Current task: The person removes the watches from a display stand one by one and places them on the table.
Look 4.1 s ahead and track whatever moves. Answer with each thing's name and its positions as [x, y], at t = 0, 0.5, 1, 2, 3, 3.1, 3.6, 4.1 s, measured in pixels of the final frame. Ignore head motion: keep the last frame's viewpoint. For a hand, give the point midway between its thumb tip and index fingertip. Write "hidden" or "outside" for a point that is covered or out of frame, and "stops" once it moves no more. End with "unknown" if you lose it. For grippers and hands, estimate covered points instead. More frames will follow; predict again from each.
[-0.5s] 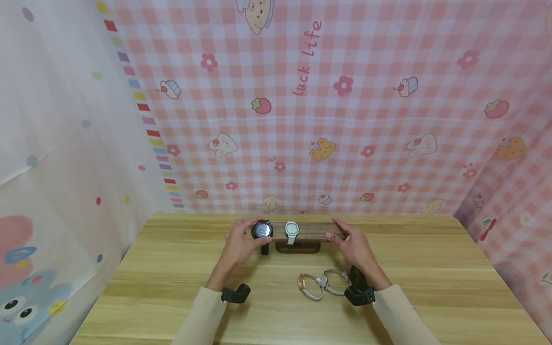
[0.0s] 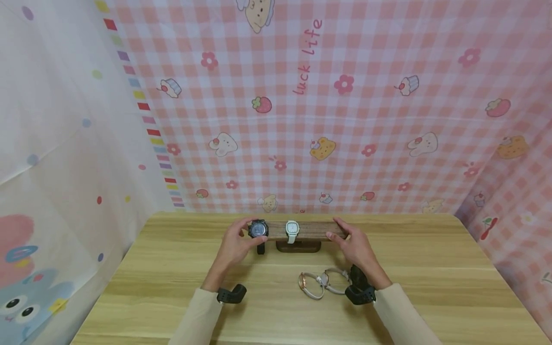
black sports watch: [258, 230] [254, 232] [246, 236] [261, 256] [281, 273] [282, 274] stops
left hand: [263, 226] [258, 226] [251, 231] [269, 252] [287, 269] [288, 270] [290, 272] [291, 267]

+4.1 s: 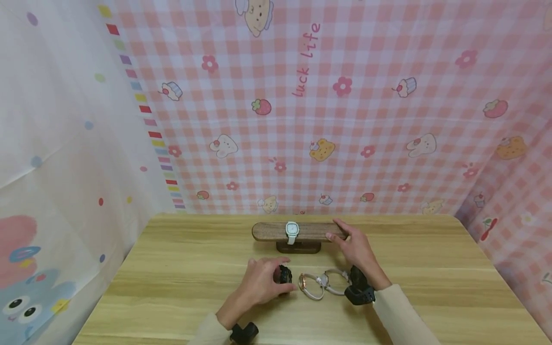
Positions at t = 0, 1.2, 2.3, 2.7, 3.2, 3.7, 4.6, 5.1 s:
pale green square-faced watch: [292, 230] [292, 229] [289, 229] [281, 228] [274, 228] [265, 228] [248, 241] [249, 262]
left hand: [291, 268] [291, 226] [292, 226] [286, 226] [277, 226] [269, 226] [251, 238] [253, 257]

